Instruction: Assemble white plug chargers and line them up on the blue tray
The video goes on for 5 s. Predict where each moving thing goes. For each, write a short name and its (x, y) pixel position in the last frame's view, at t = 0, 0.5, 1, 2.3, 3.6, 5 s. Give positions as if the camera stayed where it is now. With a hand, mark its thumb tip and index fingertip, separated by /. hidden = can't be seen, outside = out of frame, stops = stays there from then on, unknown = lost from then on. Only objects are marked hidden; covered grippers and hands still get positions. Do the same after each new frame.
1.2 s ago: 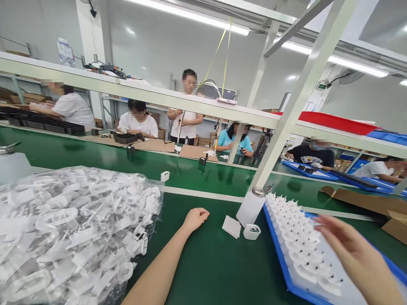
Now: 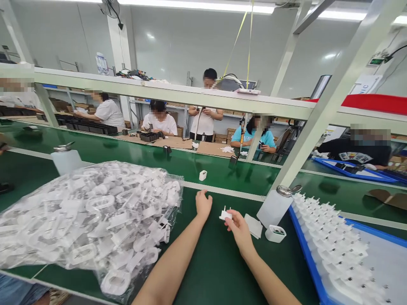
white charger housing: (203, 175) (213, 174) (227, 214) (228, 222) (228, 221) (378, 276)
white pronged plug cap: (226, 215) (229, 210) (242, 208) (228, 216) (229, 217) (374, 269)
left hand: (210, 195)/(209, 189) (215, 177)/(216, 175) (223, 217)/(226, 203) (228, 223)/(228, 213) (222, 224)/(226, 217) (222, 220)/(222, 221)
right hand: (225, 212)/(224, 208) (233, 208)/(227, 205) (242, 208)/(242, 205) (230, 221)/(227, 215) (232, 225)/(232, 223) (370, 270)/(364, 258)

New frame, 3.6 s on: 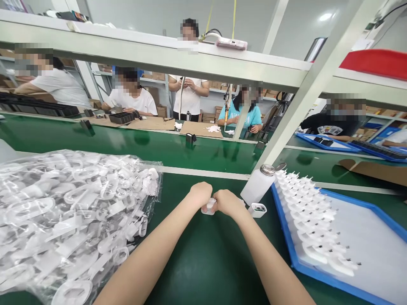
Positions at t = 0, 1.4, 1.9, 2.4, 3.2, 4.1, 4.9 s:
white charger housing: (209, 208) (344, 240) hidden hidden hidden hidden hidden
white pronged plug cap: (211, 202) (341, 232) hidden hidden hidden hidden hidden
white pronged plug cap: hidden hidden hidden (140, 219) (181, 195) (210, 206) (208, 211)
right hand: (215, 210)/(214, 208) (337, 234)/(333, 224) unknown

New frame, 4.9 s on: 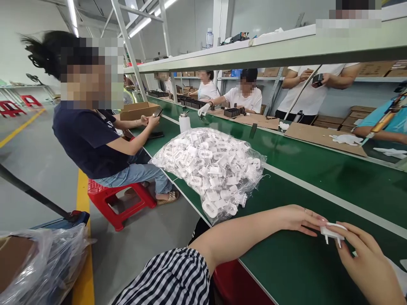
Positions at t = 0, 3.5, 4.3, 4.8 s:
white pronged plug cap: (333, 232) (319, 228) (310, 216) (306, 215)
left hand: (327, 224)/(331, 224) (315, 222)/(324, 221) (308, 207)/(319, 204) (300, 207)/(312, 197)
right hand: (339, 237)/(326, 225) (323, 231)/(325, 229) (326, 235)/(322, 225) (324, 236)/(320, 228)

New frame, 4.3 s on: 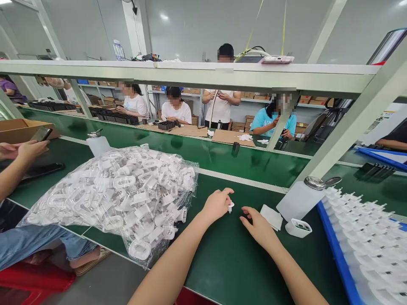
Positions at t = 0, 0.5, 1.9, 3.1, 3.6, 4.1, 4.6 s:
white pronged plug cap: (230, 206) (228, 206) (240, 216) (239, 210) (239, 208) (243, 205) (250, 204)
white charger housing: (144, 147) (144, 147) (144, 147) (144, 147) (190, 157) (232, 179) (246, 213)
left hand: (227, 199)/(234, 193) (223, 202)/(229, 189) (232, 208)/(239, 206) (207, 170)/(205, 167) (200, 159)/(199, 156) (232, 180)/(231, 171) (247, 214)/(245, 201)
right hand: (242, 215)/(240, 208) (241, 217)/(239, 211) (241, 218)/(238, 211) (241, 209)/(240, 210) (240, 208)/(239, 208) (246, 205)/(244, 204) (254, 204)/(250, 203)

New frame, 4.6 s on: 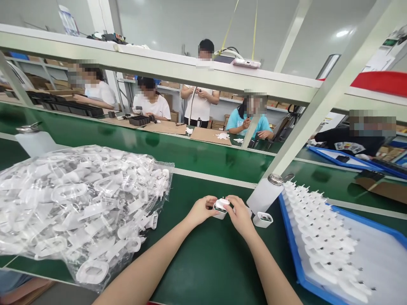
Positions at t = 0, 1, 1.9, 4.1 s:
white pronged plug cap: (222, 203) (221, 204) (277, 232) hidden
white charger housing: (219, 212) (219, 211) (301, 241) hidden
left hand: (219, 214)/(219, 200) (216, 213)/(217, 209) (209, 204)/(209, 202) (205, 208)/(207, 207)
right hand: (226, 203)/(223, 202) (224, 210)/(225, 212) (266, 235)/(268, 218) (200, 208)/(196, 204)

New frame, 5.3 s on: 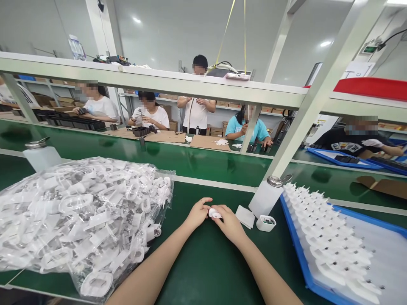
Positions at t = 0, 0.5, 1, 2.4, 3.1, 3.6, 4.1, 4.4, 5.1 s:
left hand: (206, 211)/(213, 200) (207, 211)/(213, 202) (208, 210)/(213, 204) (207, 210)/(213, 206) (208, 210)/(213, 206) (208, 210)/(214, 206) (208, 209)/(213, 207) (203, 196)/(207, 193) (193, 172)/(186, 166)

